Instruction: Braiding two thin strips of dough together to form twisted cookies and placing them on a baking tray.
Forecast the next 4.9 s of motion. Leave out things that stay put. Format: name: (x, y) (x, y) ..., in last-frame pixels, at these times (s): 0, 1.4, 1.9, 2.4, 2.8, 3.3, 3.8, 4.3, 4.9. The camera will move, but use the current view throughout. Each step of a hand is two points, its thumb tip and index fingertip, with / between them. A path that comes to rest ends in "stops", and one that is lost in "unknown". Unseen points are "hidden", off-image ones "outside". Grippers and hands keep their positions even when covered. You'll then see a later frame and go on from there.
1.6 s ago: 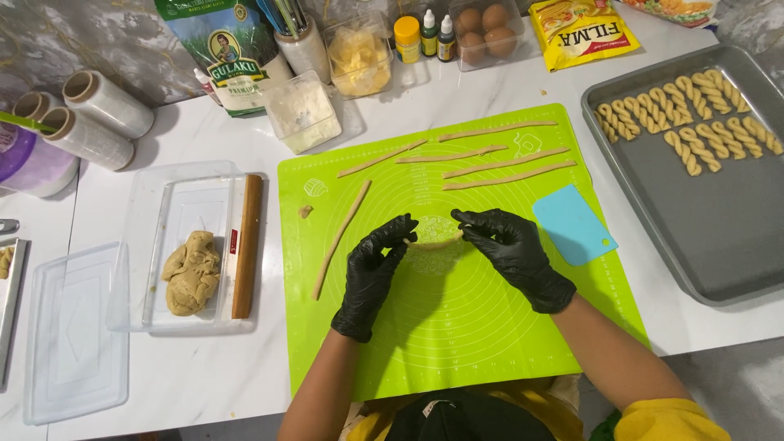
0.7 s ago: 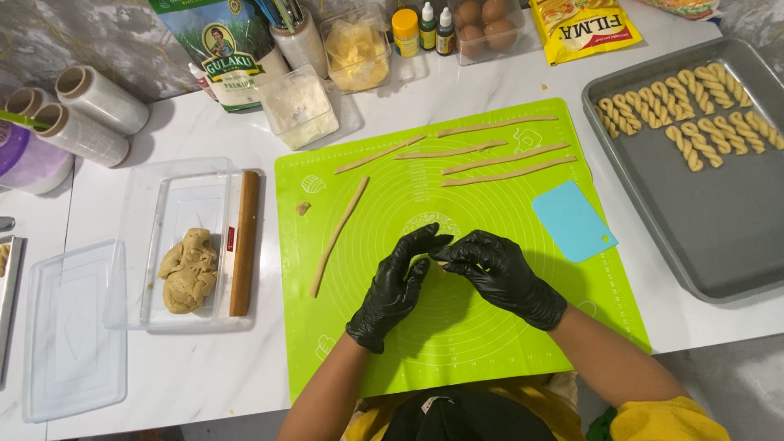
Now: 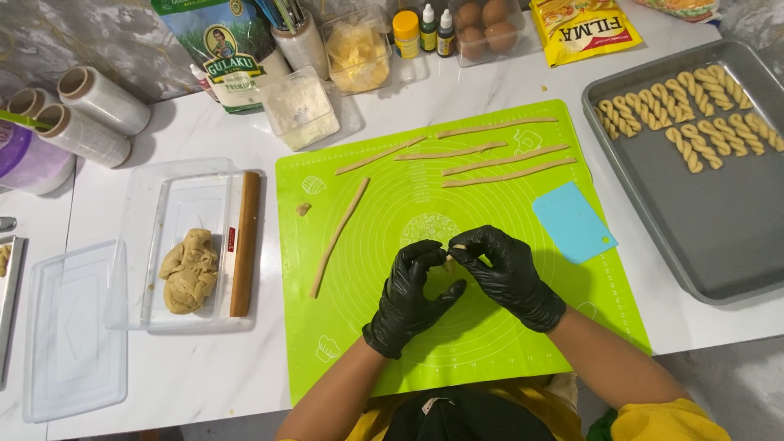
twisted dough strip: (450, 257) (443, 256) (444, 251) (443, 246) (434, 248) (427, 249) (424, 247) (422, 245) (437, 241)
left hand: (462, 280)/(443, 259) (437, 260)/(436, 256) (424, 254)/(430, 244) (431, 256)/(433, 247) (414, 247)/(417, 231) (406, 245)/(407, 235) (402, 244)/(400, 236) (398, 244)/(409, 234) (424, 260)/(437, 228)
right hand: (451, 250)/(453, 246) (450, 257)/(457, 246) (464, 235)/(466, 238) (466, 231)/(465, 239) (449, 240)/(458, 243) (437, 251)/(442, 241) (442, 247)/(440, 233) (442, 247)/(433, 234) (449, 241)/(443, 232)

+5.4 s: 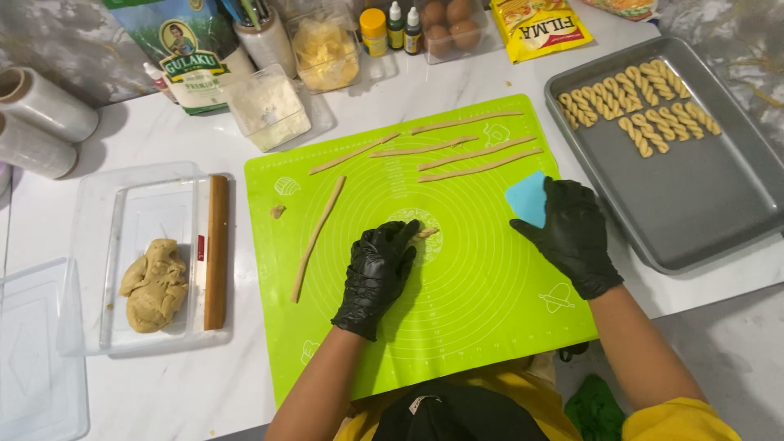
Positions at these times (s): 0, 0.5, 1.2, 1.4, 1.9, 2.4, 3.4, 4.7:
twisted dough strip: (421, 234) (421, 234) (411, 237) (409, 237) (402, 239) (402, 241) (393, 239) (616, 127)
blue dough scraper: (533, 202) (536, 206) (424, 215) (421, 213) (415, 211) (508, 229) stops
left hand: (410, 251)/(417, 219) (410, 251)/(416, 222) (408, 250)/(418, 227) (409, 251)/(418, 227) (395, 255)/(392, 223) (391, 255)/(393, 237) (385, 244)/(381, 220) (392, 241)/(384, 212)
right hand: (511, 224)/(543, 180) (511, 227)/(550, 189) (434, 237)/(426, 186) (421, 241)/(426, 195) (429, 248)/(416, 193) (497, 242)/(522, 187) (400, 253)/(381, 237) (616, 150)/(603, 127)

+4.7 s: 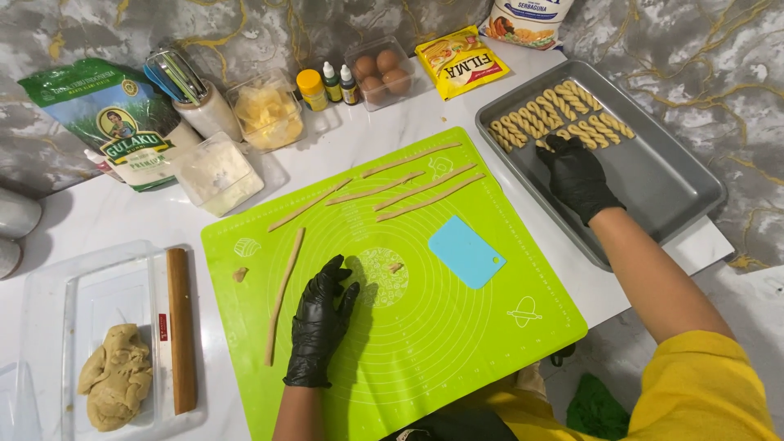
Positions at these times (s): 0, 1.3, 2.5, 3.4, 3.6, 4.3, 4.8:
thin dough strip: (281, 294) (281, 294) (281, 294) (281, 294) (280, 296) (277, 304) (274, 312)
left hand: (354, 288)/(342, 261) (375, 299)/(362, 260) (119, 358)/(104, 351) (242, 280)/(232, 267) (303, 247)/(293, 237) (300, 239)/(296, 235) (286, 249)/(282, 243)
right hand: (549, 165)/(533, 147) (530, 171)/(529, 144) (433, 254)/(436, 226) (440, 246)/(445, 220) (440, 239)/(447, 221) (435, 243)/(438, 232) (431, 249)/(428, 229)

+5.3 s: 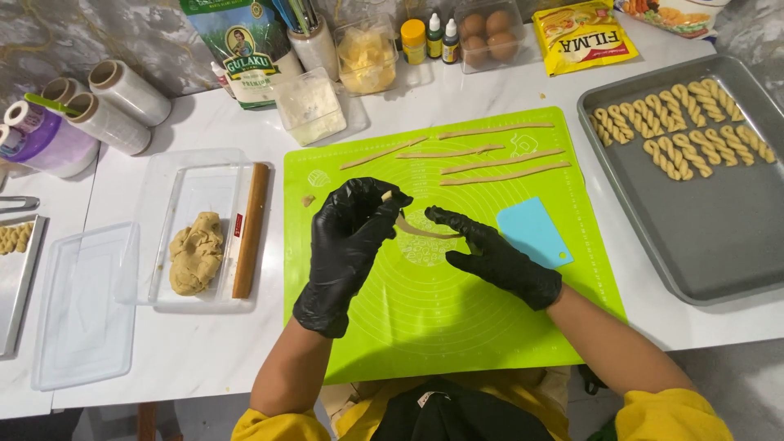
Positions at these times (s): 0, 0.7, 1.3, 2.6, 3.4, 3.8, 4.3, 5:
left hand: (403, 194)/(398, 186) (361, 241)/(360, 233) (362, 246)/(363, 236) (389, 248)/(387, 238) (398, 246)/(397, 237) (403, 244)/(400, 238) (409, 249)/(408, 240) (418, 246)/(419, 234)
right hand: (442, 255)/(429, 216) (461, 241)/(459, 232) (472, 235)/(469, 225) (457, 240)/(453, 233) (448, 239)/(445, 230) (440, 242)/(438, 232) (429, 242)/(428, 234) (426, 243)/(426, 234)

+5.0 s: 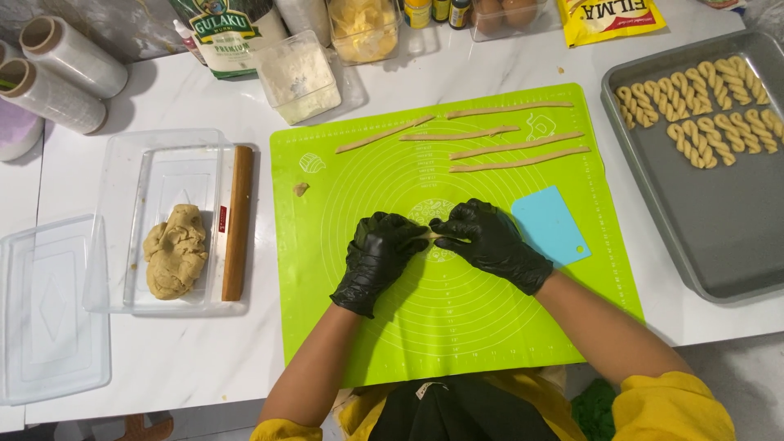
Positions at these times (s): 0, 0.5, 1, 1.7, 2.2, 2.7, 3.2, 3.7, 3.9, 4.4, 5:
left hand: (429, 243)/(430, 230) (415, 251)/(412, 229) (380, 247)/(380, 240) (396, 249)/(395, 232) (400, 245)/(399, 232) (404, 246)/(399, 231) (411, 243)/(409, 229) (421, 242)/(419, 232) (423, 244)/(420, 236) (428, 249)/(428, 224) (384, 248)/(385, 238)
right hand: (439, 240)/(438, 230) (455, 244)/(454, 220) (485, 235)/(481, 226) (465, 239)/(465, 224) (456, 237)/(453, 227) (456, 237)/(450, 224) (444, 238)/(444, 230) (446, 238)/(447, 232) (442, 238)/(443, 231) (443, 241)/(440, 221) (479, 234)/(476, 225)

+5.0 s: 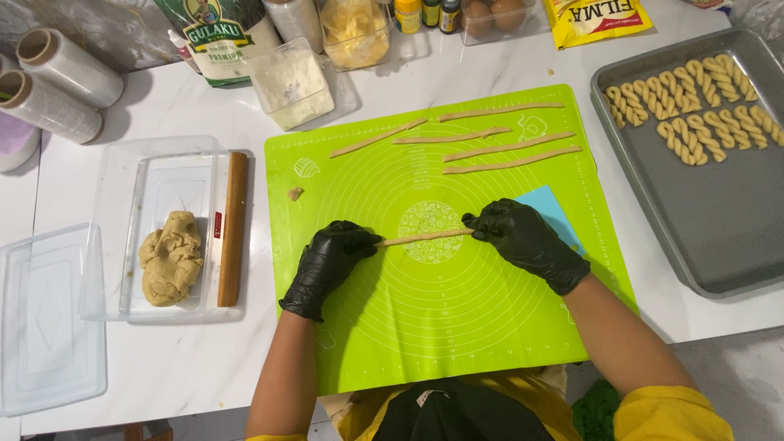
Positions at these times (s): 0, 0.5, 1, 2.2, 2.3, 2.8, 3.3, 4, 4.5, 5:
left hand: (377, 249)/(378, 239) (387, 252)/(385, 238) (396, 245)/(392, 236) (428, 245)/(425, 235) (427, 243)/(424, 235) (421, 241)/(421, 233) (431, 271)/(427, 228) (424, 264)/(428, 231) (426, 253)/(431, 213) (405, 252)/(404, 202)
right hand: (473, 234)/(470, 224) (468, 232)/(462, 224) (464, 232)/(463, 223) (436, 239)/(433, 229) (430, 244)/(426, 233) (427, 239)/(422, 229) (430, 252)/(421, 216) (435, 256)/(426, 228) (429, 247)/(426, 208) (446, 236)/(446, 206)

